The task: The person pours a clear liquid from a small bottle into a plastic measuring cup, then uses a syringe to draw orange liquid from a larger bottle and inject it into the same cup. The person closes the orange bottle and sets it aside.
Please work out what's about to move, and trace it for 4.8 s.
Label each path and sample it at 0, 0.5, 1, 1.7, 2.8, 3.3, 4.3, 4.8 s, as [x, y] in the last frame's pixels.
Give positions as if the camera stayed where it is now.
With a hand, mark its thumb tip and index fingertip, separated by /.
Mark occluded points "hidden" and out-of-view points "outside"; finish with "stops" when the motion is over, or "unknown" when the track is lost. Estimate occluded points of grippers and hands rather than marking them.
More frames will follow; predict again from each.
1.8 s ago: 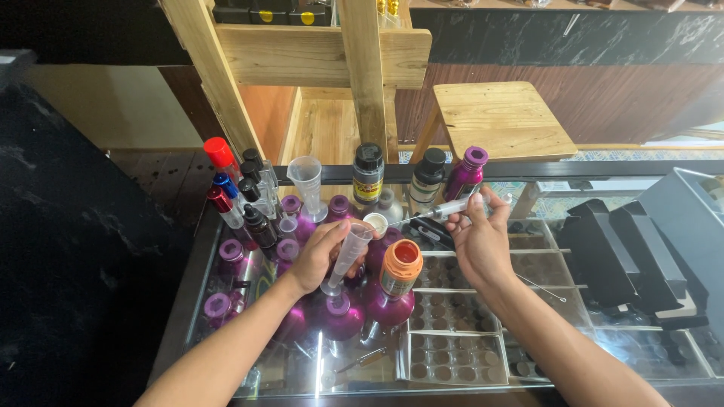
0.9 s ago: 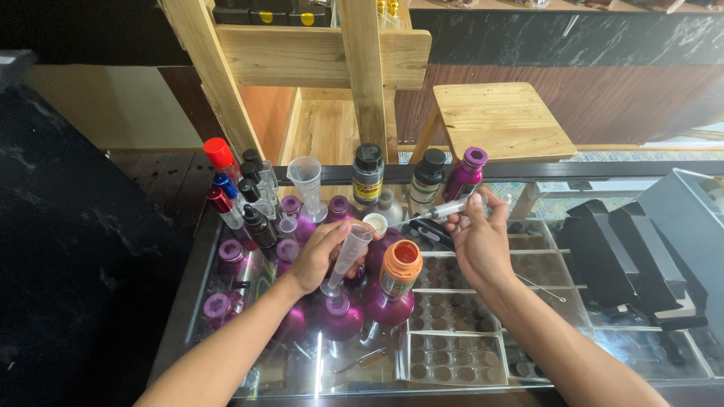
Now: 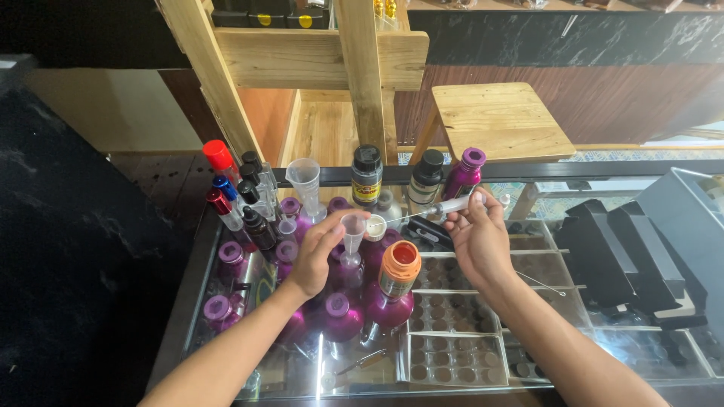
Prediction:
small clear measuring cup: [352, 239] [352, 242] [353, 232] [351, 211] stops
syringe with long needle: [455, 205] [455, 205] [456, 205] [456, 205] [460, 204] [466, 202] [450, 230] [447, 227]
orange bottle: [398, 270] [398, 270] [398, 270] [398, 270] [389, 274] [372, 281] [384, 293] [384, 293]
left hand: [342, 223]/[369, 213] [368, 264]/[363, 232] [355, 257]/[337, 251] [366, 259]/[359, 260] [396, 275]/[405, 247] [377, 264]/[397, 274] [397, 276]/[400, 300] [398, 275]/[400, 299]
right hand: [480, 196]/[477, 189] [480, 197]/[477, 190] [481, 195]/[478, 189] [480, 195]/[477, 189] [487, 195]/[483, 187] [493, 187]/[490, 174] [480, 201]/[462, 198] [475, 198]/[461, 196]

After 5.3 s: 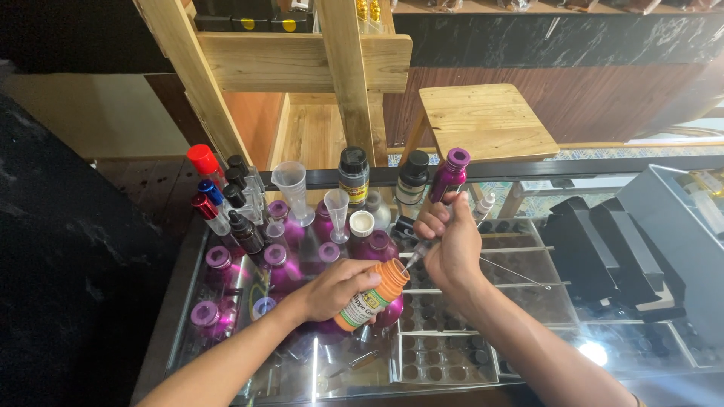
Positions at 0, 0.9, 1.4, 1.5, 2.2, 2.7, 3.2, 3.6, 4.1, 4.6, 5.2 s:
small clear measuring cup: [337, 213] [337, 213] [337, 213] [337, 213] [337, 213] [337, 213] [338, 219] [335, 242] stops
syringe with long needle: [432, 234] [456, 209] [448, 204] [447, 203] [447, 204] [447, 204] [446, 202] [442, 202] stops
orange bottle: [372, 294] [366, 290] [380, 277] stops
left hand: [385, 277]/[386, 300] [373, 275]/[391, 287] [383, 290]/[393, 251] [384, 292]/[392, 252] [368, 267]/[387, 244] [338, 223]/[321, 215] [336, 223]/[330, 203] [332, 225]/[345, 218] [328, 211]/[353, 239] [329, 211]/[353, 243] [332, 214]/[357, 226]
right hand: [466, 197]/[451, 199] [480, 188]/[462, 179] [477, 193]/[466, 188] [475, 194]/[465, 190] [475, 196]/[464, 190] [476, 196]/[464, 191] [474, 196]/[464, 192] [466, 196]/[457, 194] [457, 195]/[459, 192] [456, 197]/[481, 186] [460, 196]/[481, 184]

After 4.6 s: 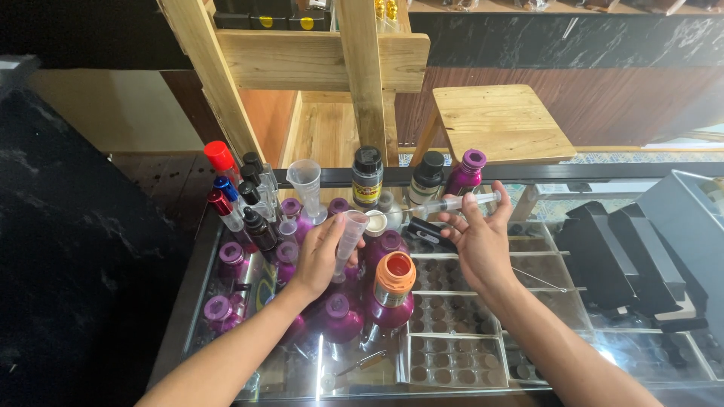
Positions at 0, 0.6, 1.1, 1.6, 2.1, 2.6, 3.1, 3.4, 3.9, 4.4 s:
left hand: [343, 209]/[366, 242] [346, 212]/[370, 226] stops

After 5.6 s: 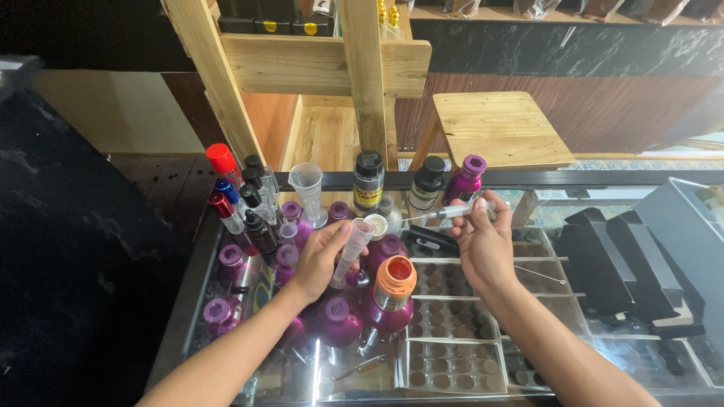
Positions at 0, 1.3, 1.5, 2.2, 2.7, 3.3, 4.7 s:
small clear measuring cup: [352, 251] [357, 234] [357, 235] [354, 234] [350, 215] stops
orange bottle: [395, 283] [395, 283] [395, 283] [395, 283] [395, 283] [395, 284] [359, 280]
left hand: [347, 224]/[368, 229] [359, 228]/[367, 209] [352, 226]/[366, 211] [358, 261]/[339, 251] [354, 242]/[341, 245] [403, 300]/[410, 257] [365, 262]/[385, 274]

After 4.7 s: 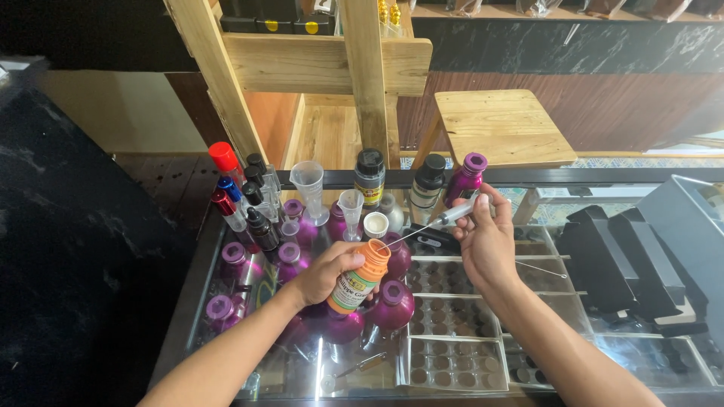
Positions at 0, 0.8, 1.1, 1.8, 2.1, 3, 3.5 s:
syringe with long needle: [458, 213] [420, 244] hidden hidden hidden [459, 273] [459, 273]
orange bottle: [360, 277] [375, 271] [377, 273] [382, 275] stops
white bottle cap: [376, 224] [376, 224] [376, 224] [389, 235] [392, 236] [389, 238] [385, 254]
left hand: [365, 258]/[386, 271] [380, 275]/[393, 247] [382, 283]/[393, 249] [384, 291]/[394, 251] [384, 290]/[395, 249] [389, 278]/[401, 252] [378, 258]/[405, 248]
right hand: [484, 199]/[481, 186] [406, 247]/[403, 226] [400, 250]/[385, 220] [394, 254]/[395, 246] [396, 251]/[401, 247] [392, 266]/[383, 262] [391, 259]/[375, 238]

